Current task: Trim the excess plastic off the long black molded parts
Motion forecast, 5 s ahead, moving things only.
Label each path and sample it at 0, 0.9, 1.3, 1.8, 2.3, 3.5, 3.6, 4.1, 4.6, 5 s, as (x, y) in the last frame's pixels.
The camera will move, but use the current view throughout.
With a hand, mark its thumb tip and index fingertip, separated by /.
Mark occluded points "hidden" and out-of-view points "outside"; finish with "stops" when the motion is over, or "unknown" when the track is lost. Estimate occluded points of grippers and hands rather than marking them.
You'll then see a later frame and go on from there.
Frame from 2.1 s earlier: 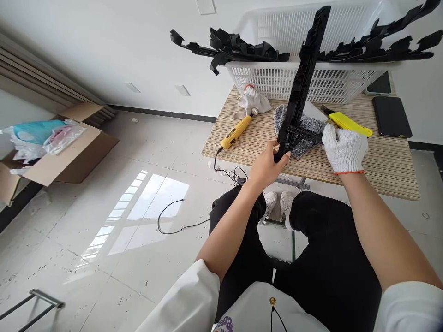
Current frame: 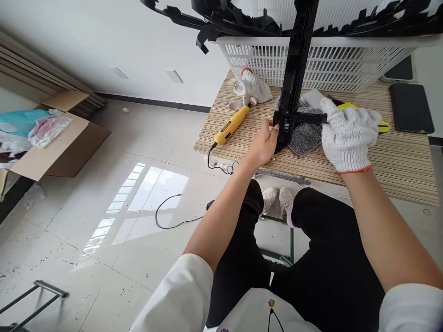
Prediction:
long black molded plastic part: (296, 55) (298, 48) (296, 52) (296, 55) (300, 56) (307, 50) (313, 50) (330, 51) (301, 51) (300, 49)
black caliper: (305, 118) (311, 120) (309, 121) (309, 120) (313, 112) (319, 115) (320, 115) (307, 120) (301, 115) (306, 110)
left hand: (280, 122)/(278, 129) (277, 131)/(282, 135) (274, 134)/(276, 141) (272, 133)/(280, 138) (273, 132)/(279, 130) (284, 125)/(282, 138) (284, 125)/(281, 137) (273, 126)/(277, 134) (266, 124)/(271, 126) (265, 125)/(268, 123)
right hand: (322, 124)/(317, 105) (323, 129)/(325, 125) (324, 127)/(323, 119) (312, 129)/(322, 115) (314, 125)/(327, 115) (316, 126)/(334, 108) (318, 126)/(337, 103) (316, 132)/(324, 113) (313, 126)/(317, 103) (325, 116)/(327, 98)

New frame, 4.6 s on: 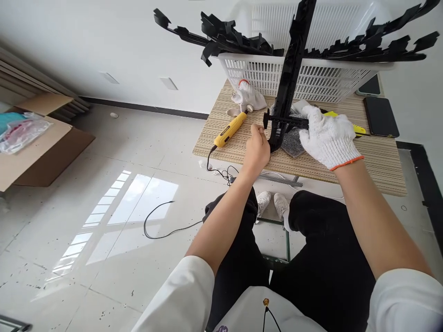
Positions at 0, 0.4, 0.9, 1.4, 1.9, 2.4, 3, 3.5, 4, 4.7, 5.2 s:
long black molded plastic part: (290, 68) (289, 67) (288, 67) (281, 66) (281, 65) (282, 66) (283, 68) (283, 54) (286, 60) (283, 67) (295, 72)
black caliper: (291, 121) (296, 117) (292, 121) (296, 124) (295, 125) (295, 127) (292, 131) (291, 124) (291, 127) (292, 131) (297, 126)
left hand: (262, 128)/(265, 130) (260, 129)/(263, 128) (260, 131)/(263, 129) (260, 135)/(264, 129) (261, 136)/(266, 129) (263, 137)/(267, 129) (264, 135)/(267, 130) (264, 131)/(268, 134) (264, 133)/(268, 137) (265, 138)/(271, 142) (268, 138)/(272, 143)
right hand: (303, 130)/(305, 111) (312, 122)/(313, 107) (306, 127)/(312, 111) (303, 129)/(318, 121) (301, 130)/(312, 115) (307, 127)/(318, 127) (298, 137)/(307, 142) (298, 138)/(306, 139) (299, 137)/(305, 137) (299, 138)/(306, 139) (306, 130)/(310, 127)

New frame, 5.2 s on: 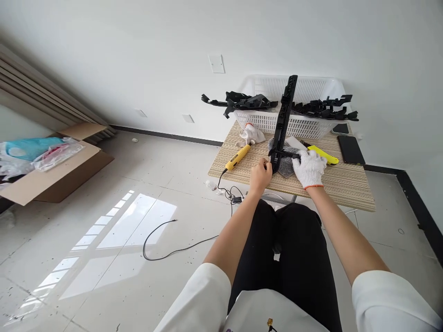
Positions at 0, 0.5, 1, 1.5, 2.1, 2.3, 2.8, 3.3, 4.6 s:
black caliper: (288, 155) (288, 154) (292, 153) (295, 152) (294, 151) (295, 150) (297, 148) (297, 151) (300, 135)
right hand: (294, 158)/(298, 156) (294, 158)/(298, 158) (296, 157)/(300, 156) (300, 155)/(303, 155) (291, 155)/(300, 162) (291, 155)/(300, 162) (295, 151)/(299, 155) (297, 154)/(302, 157) (299, 141)/(301, 145)

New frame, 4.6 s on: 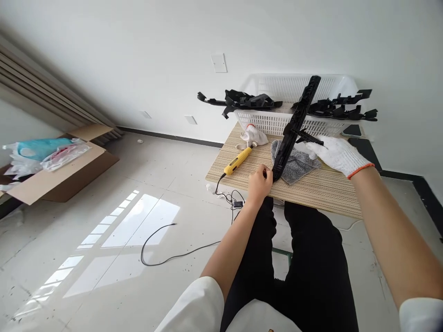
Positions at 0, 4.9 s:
long black molded plastic part: (294, 127) (279, 143)
left hand: (267, 170)/(269, 174) (286, 152)/(283, 154)

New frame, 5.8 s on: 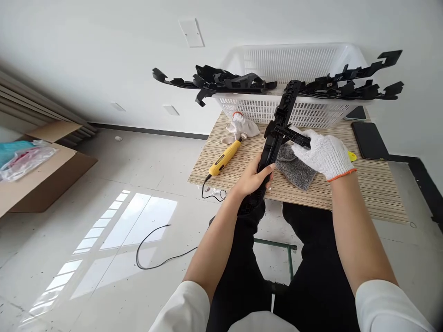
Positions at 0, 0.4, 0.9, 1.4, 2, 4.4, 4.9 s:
long black molded plastic part: (273, 146) (273, 151) (275, 152) (274, 152) (276, 150) (287, 153) (275, 149)
left hand: (278, 164)/(271, 165) (279, 167)/(271, 168) (280, 168)/(273, 169) (278, 168)/(272, 169) (279, 168)/(272, 170) (290, 178)/(273, 151) (278, 165)/(279, 163)
right hand: (292, 146)/(300, 138) (300, 146)/(302, 143) (310, 149)/(312, 155) (311, 136)/(311, 155) (315, 136)/(318, 152) (272, 160)/(273, 161) unknown

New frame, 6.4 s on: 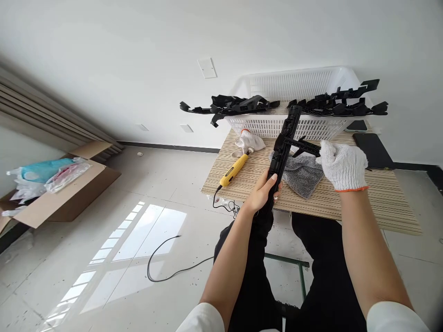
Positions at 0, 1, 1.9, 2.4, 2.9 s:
long black molded plastic part: (278, 164) (279, 165) (282, 164) (287, 163) (292, 165)
black caliper: (305, 146) (302, 149) (314, 144) (323, 145) (333, 143)
left hand: (278, 174)/(279, 178) (280, 175)/(280, 179) (279, 176)/(283, 174) (281, 179)/(285, 177) (282, 182)/(287, 182)
right hand: (322, 144)/(318, 160) (322, 142)/(322, 156) (335, 136)/(332, 159) (339, 141)/(345, 163) (361, 145)/(349, 156)

